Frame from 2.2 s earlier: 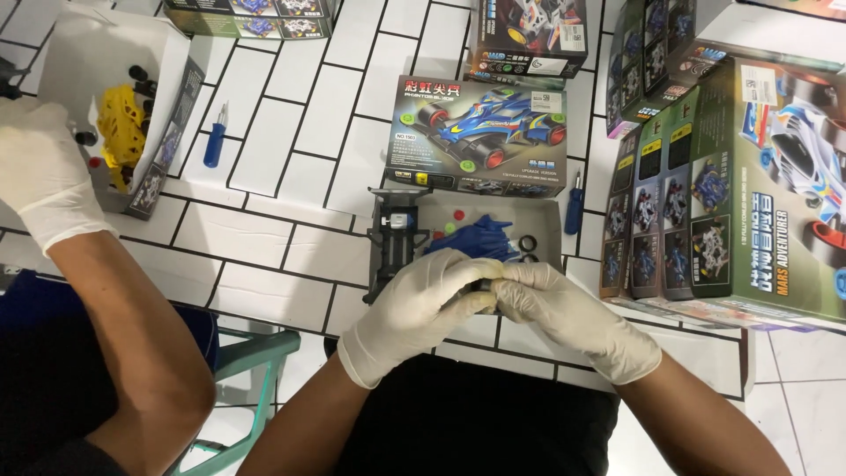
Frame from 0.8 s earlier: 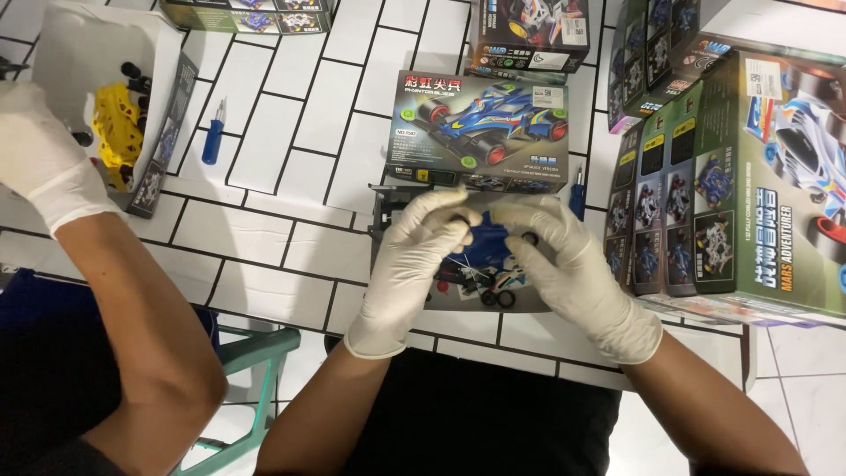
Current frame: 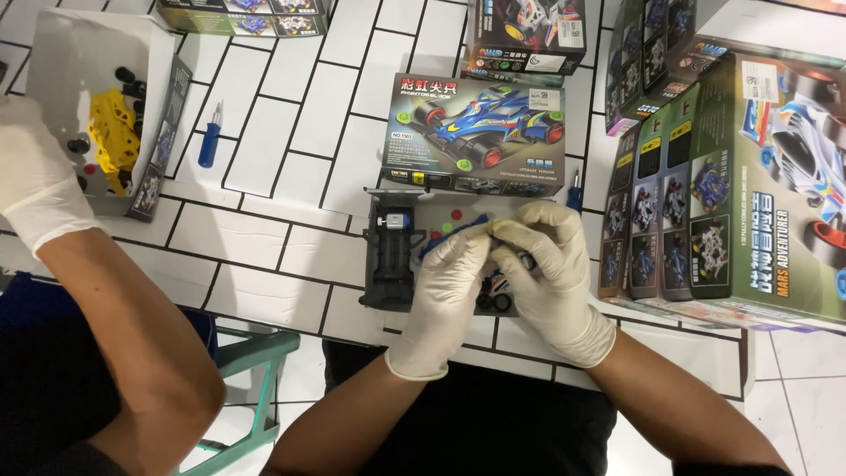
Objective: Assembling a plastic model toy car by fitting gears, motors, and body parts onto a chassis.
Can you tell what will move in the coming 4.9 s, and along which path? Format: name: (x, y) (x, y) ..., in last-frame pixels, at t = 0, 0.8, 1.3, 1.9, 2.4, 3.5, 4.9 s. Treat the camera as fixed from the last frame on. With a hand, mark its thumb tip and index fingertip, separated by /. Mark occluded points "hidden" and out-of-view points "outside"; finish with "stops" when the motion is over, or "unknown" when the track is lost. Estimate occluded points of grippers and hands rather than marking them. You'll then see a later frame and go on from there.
black car chassis: (393, 251) (393, 251) (393, 251) (393, 251) (406, 245) (490, 247) (499, 245)
small silver motor: (395, 221) (395, 221) (395, 221) (395, 221) (398, 220) (486, 232) hidden
left hand: (492, 229)/(504, 217) (481, 236)/(503, 225) (486, 247)/(497, 224) (484, 239)/(485, 208) (399, 227)/(386, 196) (488, 275)/(468, 192) (491, 274)/(486, 217)
right hand: (499, 240)/(501, 224) (488, 240)/(490, 235) (501, 246)/(499, 235) (517, 237)/(506, 228) (519, 231)/(505, 211) (484, 246)/(493, 214) (501, 236)/(511, 225)

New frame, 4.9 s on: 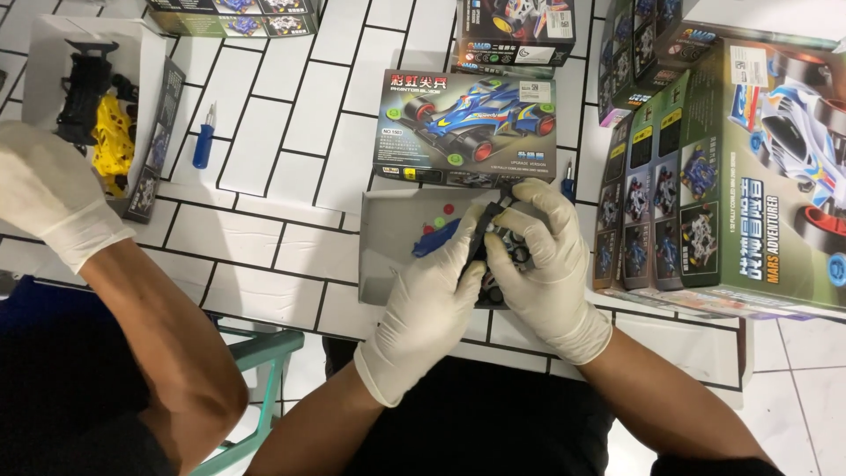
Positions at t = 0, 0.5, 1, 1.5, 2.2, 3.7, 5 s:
black car chassis: (481, 238) (490, 230) (489, 235) (444, 235) (400, 252) stops
small silver motor: hidden hidden (510, 223) (523, 206) (483, 238) hidden (441, 329)
left hand: (481, 268)/(475, 211) (481, 265)/(483, 210) (468, 263)/(469, 206) (440, 235)/(441, 194) (497, 268)/(473, 221) (526, 409)/(502, 405) (460, 331)/(456, 313)
right hand: (491, 230)/(499, 218) (502, 230)/(505, 225) (514, 222)/(516, 220) (530, 193)/(543, 195) (501, 222)/(505, 224) (506, 378)/(544, 391) (579, 403)/(577, 403)

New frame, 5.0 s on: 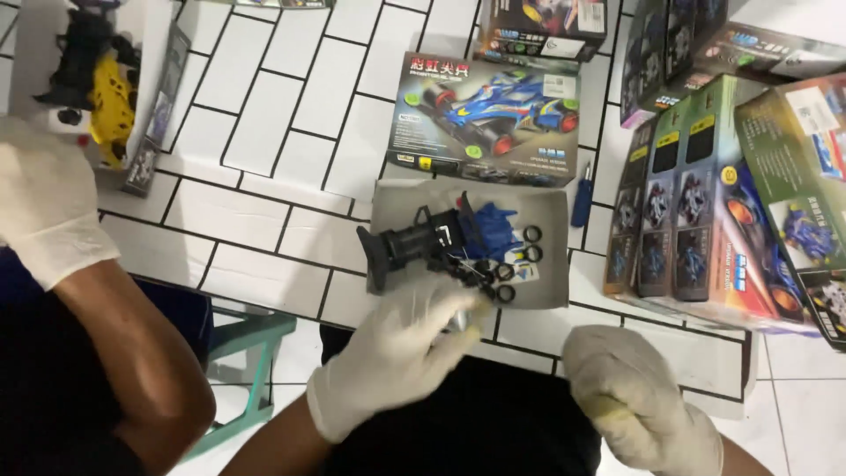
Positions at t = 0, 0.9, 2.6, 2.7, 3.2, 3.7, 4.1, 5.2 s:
black car chassis: (420, 241) (420, 241) (441, 233) (443, 235) (460, 228) (489, 179) (466, 197) (472, 213)
small silver motor: (457, 321) hidden (473, 267) stops
left hand: (475, 324)/(472, 306) (477, 279)/(482, 260) (447, 249)/(435, 181) (443, 262)/(434, 184) (450, 254)/(466, 174) (443, 212)/(458, 177) (450, 196)/(437, 171) (455, 190)/(458, 167)
right hand: (604, 407)/(595, 405) (573, 301)/(573, 278) (560, 284)/(556, 251) (495, 282)/(491, 233) (478, 246)/(481, 192) (491, 234)/(535, 198) (491, 246)/(511, 207) (476, 245)/(477, 246)

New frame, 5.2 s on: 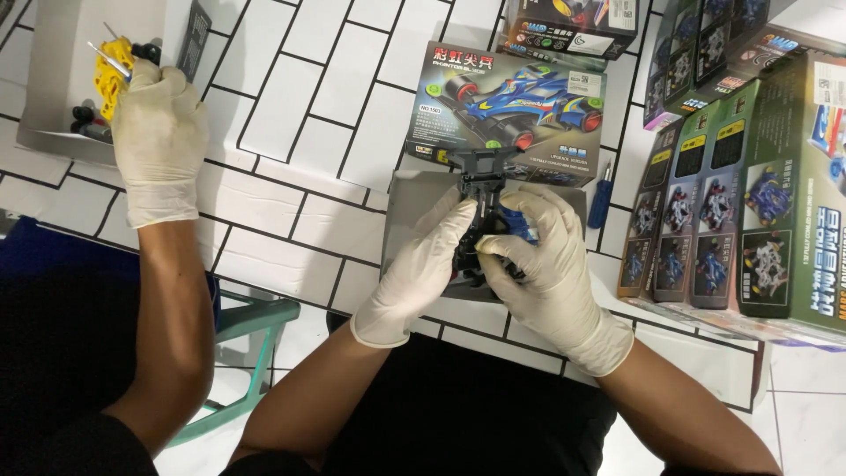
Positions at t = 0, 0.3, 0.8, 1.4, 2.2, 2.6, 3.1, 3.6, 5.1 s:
black car chassis: (482, 216) (451, 206) (466, 207) (498, 222) (501, 226) (481, 210) (475, 203) (501, 241) (501, 241)
left hand: (466, 192)/(470, 168) (448, 185)/(456, 164) (466, 220)/(456, 176) (491, 238)/(484, 196) (479, 267)/(484, 202) (456, 207)/(458, 185) (457, 193)/(464, 167) (479, 223)/(496, 185) (476, 235)/(481, 191)
right hand: (483, 248)/(485, 249) (494, 246)/(497, 239) (492, 252)/(489, 220) (486, 249)/(484, 233) (489, 242)/(494, 248) (509, 238)/(514, 242) (527, 233)/(517, 220) (576, 200)/(566, 187) (573, 209)/(564, 160)

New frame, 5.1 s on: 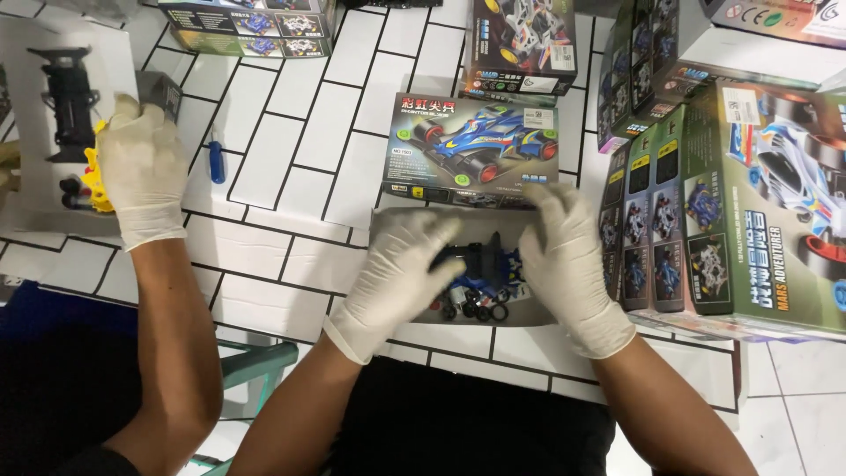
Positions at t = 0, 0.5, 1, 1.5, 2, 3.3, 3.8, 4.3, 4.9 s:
box lid with blue car picture: (473, 147) (479, 142) (443, 186) (451, 243) (465, 260) stops
left hand: (451, 262)/(451, 221) (410, 139)/(397, 126) (349, 215)/(347, 197) (340, 277)/(339, 245) (386, 327)/(360, 283) (512, 207)/(505, 182) (550, 202)/(536, 195) (570, 212)/(546, 210) (557, 217)/(531, 212)
right hand: (538, 230)/(523, 187) (541, 187)/(571, 145) (542, 216)/(549, 175) (545, 275)/(555, 233) (557, 317)/(568, 277) (550, 323)/(556, 295) (557, 276)/(568, 247) (537, 218)/(555, 193) (543, 216)/(553, 200)

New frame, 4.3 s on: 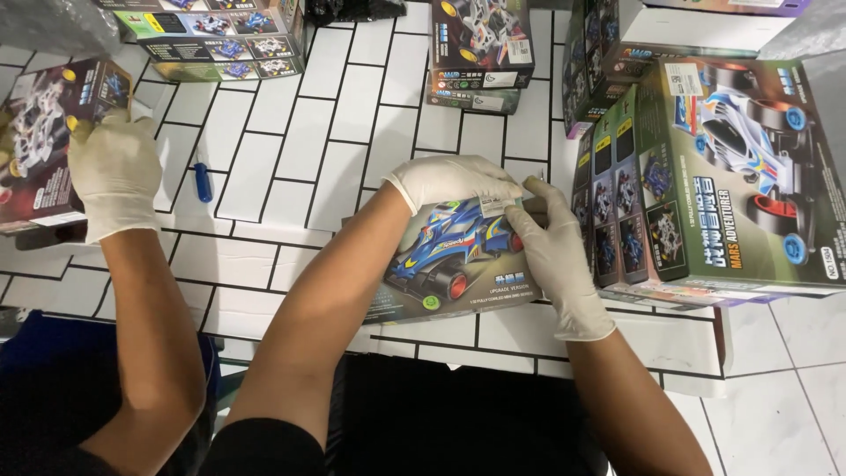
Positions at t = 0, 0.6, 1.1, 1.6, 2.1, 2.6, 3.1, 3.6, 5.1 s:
box lid with blue car picture: (449, 255) (449, 255) (443, 260) (439, 265) (443, 260) (435, 260) (434, 247) (802, 176) (798, 140)
cardboard box tray of parts: hidden hidden hidden hidden hidden (435, 272) (434, 261) (773, 208) hidden
left hand: (533, 199)/(517, 200) (523, 205)/(503, 204) (512, 194)/(508, 194) (517, 198)/(515, 207) (428, 196)/(419, 174) (367, 286)/(345, 259) (329, 260)/(309, 236) (653, 188)/(583, 50) (527, 95)/(515, 62)
right hand: (509, 209)/(526, 184) (515, 206)/(524, 191) (507, 226)/(521, 207) (514, 250)/(520, 235) (518, 255)/(526, 238) (521, 255)/(521, 250) (541, 266)/(551, 239) outside (683, 311)/(673, 282)

